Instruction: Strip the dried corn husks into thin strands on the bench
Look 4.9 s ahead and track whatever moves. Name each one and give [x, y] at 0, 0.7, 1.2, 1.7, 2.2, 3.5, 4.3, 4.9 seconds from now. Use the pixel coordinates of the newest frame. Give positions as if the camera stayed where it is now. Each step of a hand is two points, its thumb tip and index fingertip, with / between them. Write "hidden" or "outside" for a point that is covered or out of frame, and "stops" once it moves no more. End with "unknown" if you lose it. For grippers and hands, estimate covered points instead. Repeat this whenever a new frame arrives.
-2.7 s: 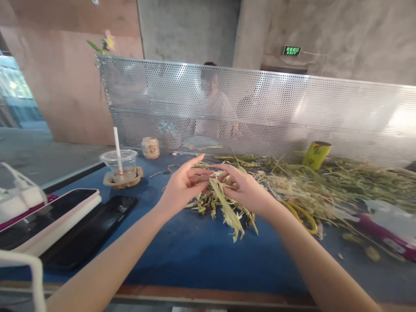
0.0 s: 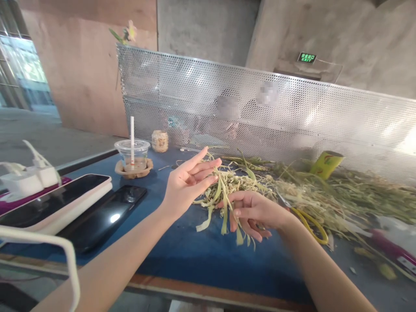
pale green corn husk strands: [222, 192] [223, 176] [212, 178] [213, 182] [216, 177] [213, 186] [219, 180] [218, 185]
left hand: [215, 179]/[208, 148] [215, 185]/[215, 155] [215, 182]/[206, 163] [219, 184]/[208, 161] [214, 170]/[217, 170] [214, 177]/[220, 175] [211, 177]/[214, 175] [211, 175]/[215, 179]
right hand: [232, 210]/[220, 209] [234, 163]/[220, 152] [225, 165]/[209, 148] [220, 178]/[207, 175] [226, 178]/[216, 175] [223, 197]/[219, 183] [223, 182]/[224, 188] [229, 200]/[218, 174]

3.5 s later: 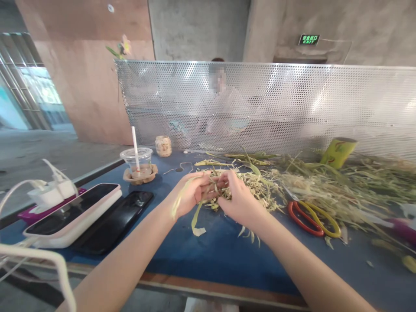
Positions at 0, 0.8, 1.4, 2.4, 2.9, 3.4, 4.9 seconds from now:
pale green corn husk strands: [212, 185] [218, 180] [217, 184] [220, 199] [224, 194] [221, 189] [216, 186]
left hand: [212, 177]/[218, 174] [210, 177]/[213, 174] [209, 175]/[214, 179] [222, 192]/[223, 190] [220, 187]/[221, 184] [215, 186]/[214, 176] [210, 177]/[204, 165]
right hand: [223, 196]/[218, 182] [222, 181]/[224, 187] [229, 198]/[217, 173] [227, 220]/[214, 190] [229, 204]/[227, 191] [228, 191]/[224, 190] [220, 196]/[217, 197]

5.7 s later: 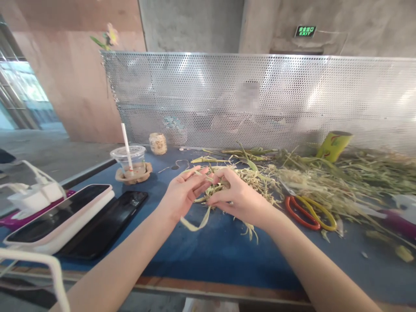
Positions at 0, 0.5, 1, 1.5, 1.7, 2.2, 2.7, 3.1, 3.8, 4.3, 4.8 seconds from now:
pale green corn husk strands: [209, 188] [206, 186] [214, 181] [220, 178] [221, 177] [216, 180] [217, 184] [214, 188] [215, 186] [211, 190] [208, 191]
left hand: [204, 176]/[203, 167] [207, 180]/[203, 165] [206, 175]/[200, 162] [216, 185]/[208, 163] [217, 188]/[212, 168] [217, 181]/[213, 186] [217, 184]/[215, 182] [217, 186]/[213, 192] [222, 185]/[227, 191] [224, 188]/[233, 192] [224, 189]/[232, 194]
right hand: [216, 201]/[210, 207] [212, 198]/[205, 188] [214, 183]/[217, 183] [220, 176]/[223, 179] [223, 174]/[225, 177] [218, 184]/[221, 175] [228, 188]/[225, 190] [226, 193]/[228, 201] [224, 187]/[220, 198] [203, 176]/[208, 184] [203, 184]/[198, 180]

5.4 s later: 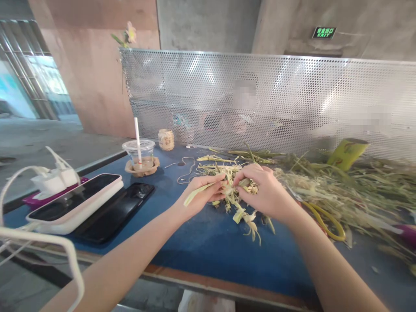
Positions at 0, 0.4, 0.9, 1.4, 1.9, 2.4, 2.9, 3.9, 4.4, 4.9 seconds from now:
pale green corn husk strands: [226, 183] [228, 183] [223, 186] [223, 186] [223, 189] [223, 189] [223, 190] [225, 194] stops
left hand: [225, 182]/[228, 176] [227, 183]/[229, 175] [229, 185]/[231, 180] [227, 189]/[228, 178] [226, 194]/[228, 176] [227, 199]/[229, 174] stops
right hand: [240, 188]/[237, 188] [245, 190]/[238, 191] [240, 191]/[227, 194] [238, 194]/[227, 195] [236, 192]/[227, 182] [235, 191]/[226, 178] [234, 190]/[227, 179] [235, 194]/[232, 194] [234, 195]/[226, 176] [233, 194]/[226, 175]

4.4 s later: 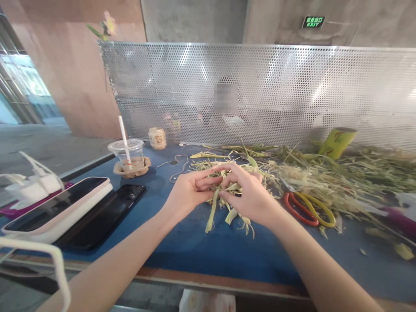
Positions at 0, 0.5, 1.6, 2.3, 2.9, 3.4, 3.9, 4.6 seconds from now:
pale green corn husk strands: [216, 191] [217, 191] [214, 181] [217, 181] [226, 176] [231, 174] [231, 174] [238, 171]
left hand: [221, 194]/[221, 168] [220, 194]/[219, 166] [217, 191]/[184, 152] [217, 190]/[188, 156] [219, 193]/[186, 159] [219, 193]/[198, 162] [218, 192]/[208, 166] [209, 204]/[210, 162]
right hand: [225, 191]/[216, 172] [223, 190]/[216, 171] [216, 182]/[215, 190] [214, 191]/[210, 186] [223, 176]/[218, 172] [224, 176]/[216, 173] [228, 173]/[230, 177] [234, 166]/[238, 167]

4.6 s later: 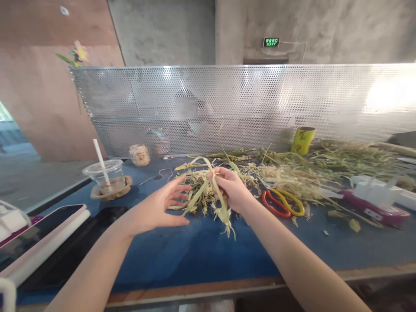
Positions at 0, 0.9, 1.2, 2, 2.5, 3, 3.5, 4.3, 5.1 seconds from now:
pale green corn husk strands: [213, 179] [191, 189] [187, 186] [192, 188] [193, 187] [184, 189] [183, 186] [191, 192] [189, 191]
left hand: [188, 216]/[188, 175] [190, 186]/[175, 159] [188, 183]/[178, 165] [195, 187]/[162, 165] [191, 182]/[169, 163] [190, 184]/[174, 166] [181, 179]/[165, 166] [193, 187]/[166, 160] [192, 186]/[171, 162]
right hand: [208, 176]/[214, 176] [197, 190]/[193, 187] [199, 187]/[187, 185] [194, 191]/[194, 195] [200, 183]/[201, 189] [195, 197]/[198, 185] [207, 186]/[208, 189] [192, 194]/[193, 194] [194, 197]/[195, 192]

